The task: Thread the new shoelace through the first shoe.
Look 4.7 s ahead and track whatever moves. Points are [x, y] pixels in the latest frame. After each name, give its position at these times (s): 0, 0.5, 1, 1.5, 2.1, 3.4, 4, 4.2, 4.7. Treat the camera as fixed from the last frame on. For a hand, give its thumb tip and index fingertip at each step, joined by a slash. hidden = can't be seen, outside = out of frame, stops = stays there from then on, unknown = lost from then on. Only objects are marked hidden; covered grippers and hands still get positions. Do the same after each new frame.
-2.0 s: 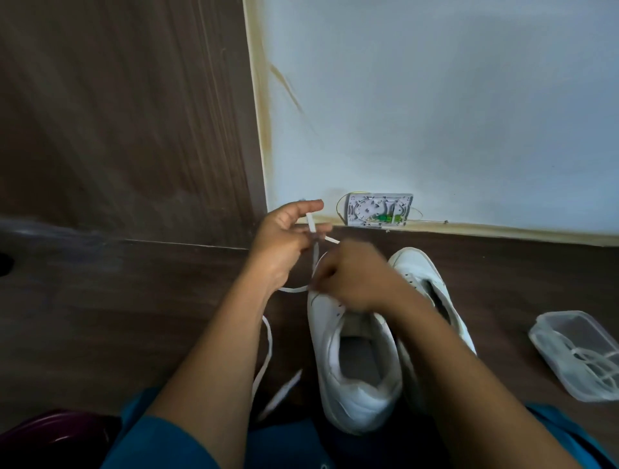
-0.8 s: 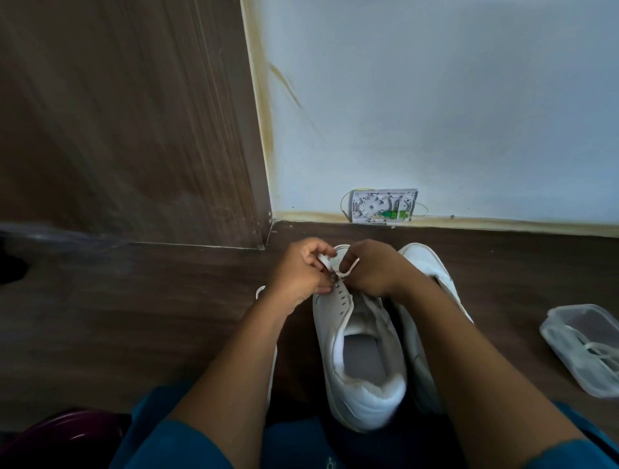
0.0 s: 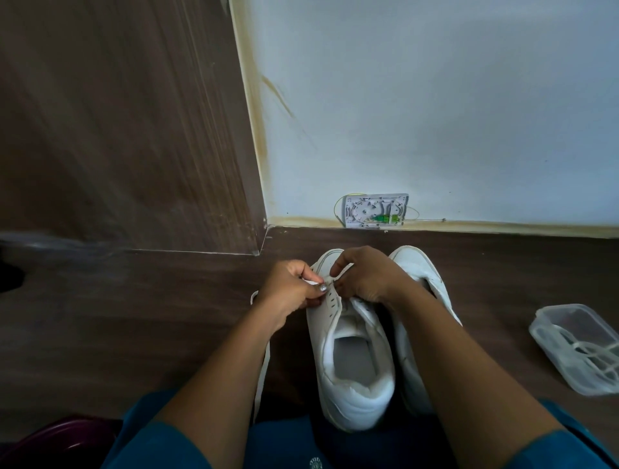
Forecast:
white shoelace: [329, 280] [336, 280] [341, 241] [342, 259] [338, 280] [346, 282] [346, 274] [347, 265] [347, 262]
left hand: [326, 289]/[320, 286] [334, 294]/[341, 279] [341, 231]/[354, 235] [338, 277]/[339, 275] [316, 260]/[306, 264] [326, 274]/[327, 257] [336, 249]/[336, 238] [334, 248]/[337, 233] [337, 280]/[342, 274]
right hand: [340, 294]/[333, 280] [350, 279]/[347, 265] [333, 286]/[341, 290] [338, 257]/[334, 265] [359, 267]/[360, 266] [357, 290]/[347, 259] [353, 288]/[349, 260] [354, 290]/[347, 256] [347, 246]/[351, 240]

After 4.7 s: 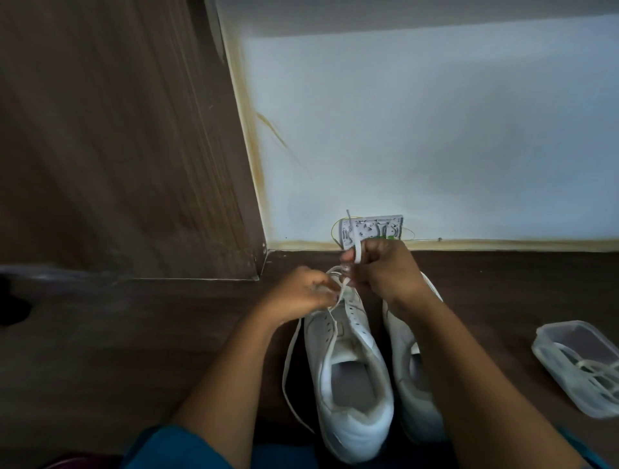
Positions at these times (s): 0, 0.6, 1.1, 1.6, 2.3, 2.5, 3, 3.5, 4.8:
white shoelace: [342, 285] [334, 278] [360, 269] [340, 287] [343, 305] [352, 305] [360, 299] [353, 307] [330, 267]
left hand: [333, 303]/[339, 297] [340, 250]/[356, 250] [348, 298]/[345, 301] [329, 296]/[340, 286] [328, 303]/[332, 310] [343, 305]/[346, 303] [351, 310]/[346, 305] [326, 302]/[332, 300] [335, 228]/[356, 258]
right hand: [342, 269]/[344, 264] [339, 307]/[336, 308] [371, 258]/[369, 253] [346, 286]/[353, 294] [364, 296]/[368, 306] [368, 297]/[354, 298] [370, 269]/[368, 268] [388, 278]/[387, 281] [367, 211]/[378, 231]

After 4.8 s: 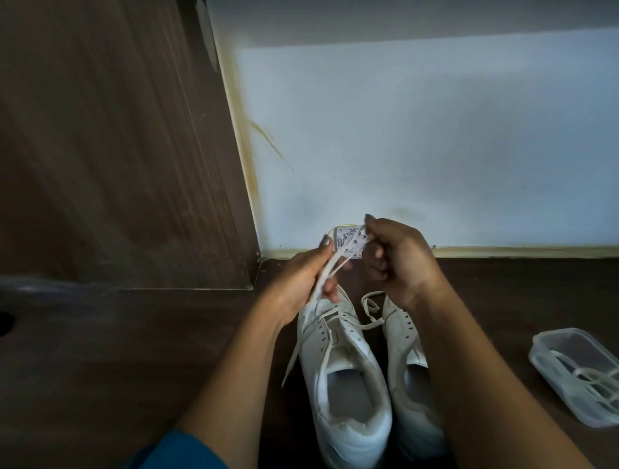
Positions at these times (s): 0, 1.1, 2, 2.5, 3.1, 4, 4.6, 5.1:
white shoelace: [325, 276] [355, 303] [350, 312] [346, 307] [344, 304] [318, 316] [333, 324] [312, 286]
left hand: [330, 236]/[352, 267] [344, 300]/[334, 314] [329, 323]/[335, 324] [331, 325]/[338, 316] [333, 324]/[339, 318] [289, 192]/[282, 202] [321, 320]/[331, 324] [291, 247]/[289, 245]
right hand: [362, 219]/[374, 239] [363, 270]/[357, 246] [365, 300]/[349, 278] [351, 304]/[345, 296] [347, 303]/[343, 291] [351, 301]/[335, 301] [352, 299]/[332, 297] [350, 302]/[341, 309]

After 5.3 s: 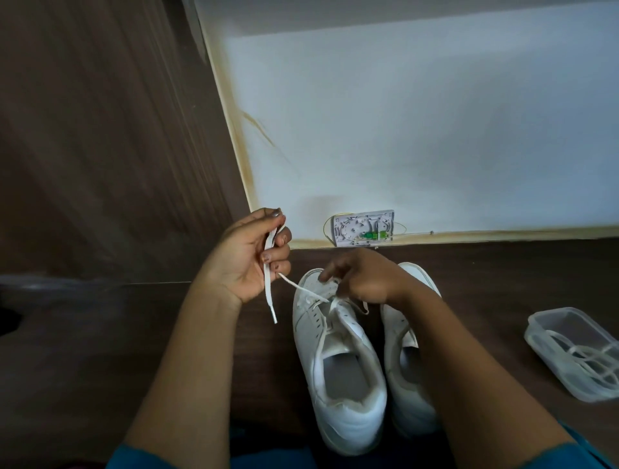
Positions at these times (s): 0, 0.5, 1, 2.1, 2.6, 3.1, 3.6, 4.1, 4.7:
white sneaker: [340, 358] [341, 359] [336, 359] [333, 364] [334, 362] [334, 365] [309, 374] [321, 370] [322, 369]
white shoelace: [295, 285] [320, 284] [295, 280] [315, 255] [329, 289] [307, 294] [321, 311] [314, 311] [269, 343]
left hand: [287, 220]/[281, 224] [321, 304]/[333, 301] [322, 256]/[313, 278] [308, 266]/[311, 286] [294, 301]/[299, 287] [311, 334]/[313, 314] [317, 322]/[314, 318] [298, 327]/[310, 321] [299, 316]/[306, 315]
right hand: [340, 291]/[319, 284] [313, 243]/[316, 244] [334, 290]/[331, 285] [352, 215]/[358, 201] [355, 219]/[353, 216] [313, 283]/[307, 291] [332, 308]/[331, 316] [323, 301]/[325, 312] [312, 306]/[325, 314]

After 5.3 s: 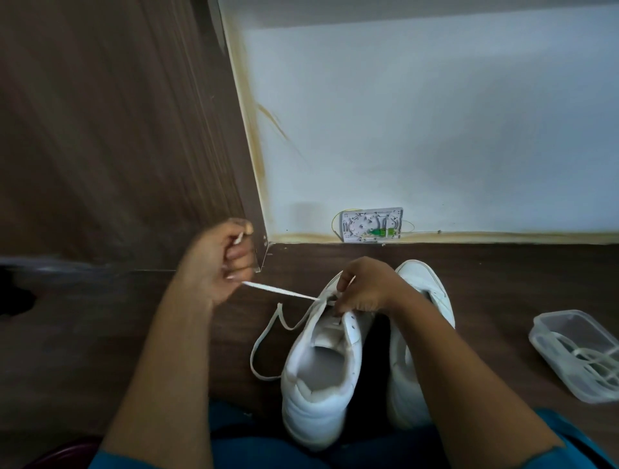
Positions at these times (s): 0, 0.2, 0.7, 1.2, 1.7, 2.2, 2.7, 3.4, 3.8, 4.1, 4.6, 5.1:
white sneaker: [323, 356] [323, 355] [324, 356] [328, 356] [327, 356] [333, 355] [344, 350] [344, 350] [344, 351] [342, 351] [339, 351] [337, 351]
white shoelace: [287, 293] [280, 313] [296, 305] [335, 300] [320, 302] [325, 287] [328, 264] [298, 323] [296, 333] [299, 331] [325, 278] [334, 281]
left hand: [250, 233]/[248, 235] [259, 309]/[262, 311] [291, 299]/[298, 306] [327, 304]/[329, 309] [320, 299]/[315, 309] [308, 301]/[323, 301] [320, 298]/[332, 287] [333, 311]/[332, 291] [313, 312]/[320, 296] [315, 310]/[323, 296] stops
right hand: [334, 311]/[341, 298] [338, 310]/[333, 292] [357, 287]/[341, 283] [361, 288]/[342, 280] [333, 289]/[329, 288] [331, 287]/[327, 286] [348, 232]/[349, 254] [337, 293]/[330, 278] [327, 300]/[319, 297] [335, 292]/[328, 293] [337, 280]/[332, 284] [340, 265]/[345, 273]

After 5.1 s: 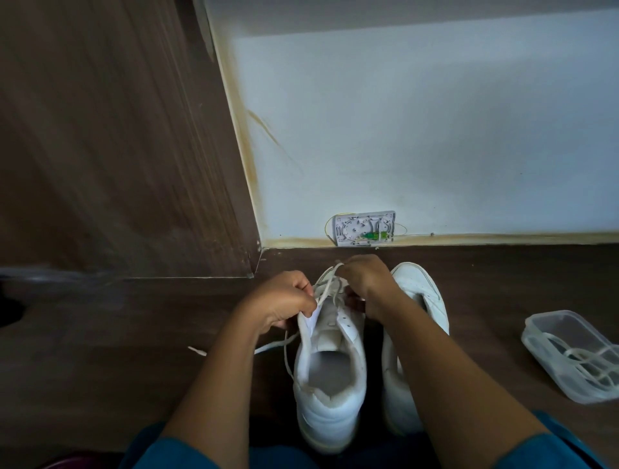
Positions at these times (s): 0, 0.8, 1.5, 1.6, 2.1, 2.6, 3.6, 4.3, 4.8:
white sneaker: [330, 357] [329, 360] [330, 359] [329, 358] [332, 358] [339, 358] stops
white shoelace: [327, 285] [332, 277] [289, 271] [283, 281] [274, 273] [271, 311] [341, 292] [341, 276] [340, 275]
left hand: [306, 311]/[314, 300] [341, 214]/[347, 211] [228, 182]/[238, 204] [246, 195]/[279, 211] [223, 205]/[232, 172] [251, 212]/[252, 189] [335, 300]/[348, 288] [338, 304]/[353, 303] [351, 294]/[347, 306]
right hand: [333, 269]/[337, 278] [338, 243]/[337, 266] [323, 325]/[344, 315] [331, 325]/[353, 315] [347, 287]/[350, 286] [356, 293]/[364, 299] [360, 308]/[354, 305] [365, 308]/[354, 305] [362, 296]/[360, 301]

